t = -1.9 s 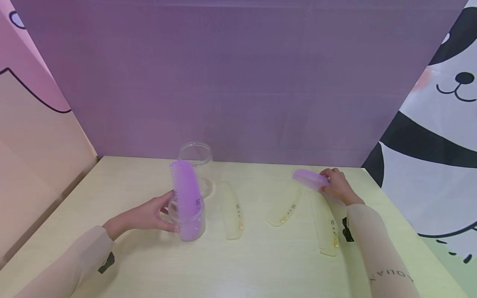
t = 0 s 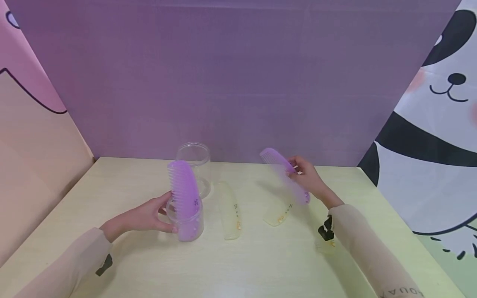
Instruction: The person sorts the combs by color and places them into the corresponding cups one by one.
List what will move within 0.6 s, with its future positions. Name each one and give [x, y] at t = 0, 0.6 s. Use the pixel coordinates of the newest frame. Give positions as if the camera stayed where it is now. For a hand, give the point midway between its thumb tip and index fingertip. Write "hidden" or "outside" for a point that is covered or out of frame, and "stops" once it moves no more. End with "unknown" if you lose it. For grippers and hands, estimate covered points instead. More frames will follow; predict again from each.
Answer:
purple comb: [285, 175] [256, 177]
right hand: [293, 167] [266, 170]

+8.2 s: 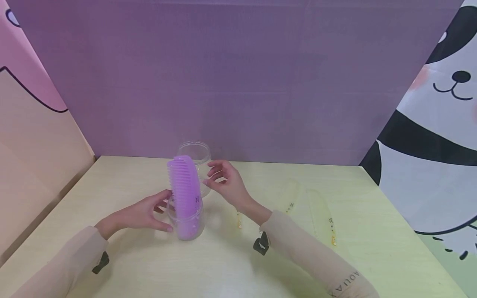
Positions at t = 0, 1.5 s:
left hand: [188, 208] [183, 166]
right hand: [217, 173] [242, 180]

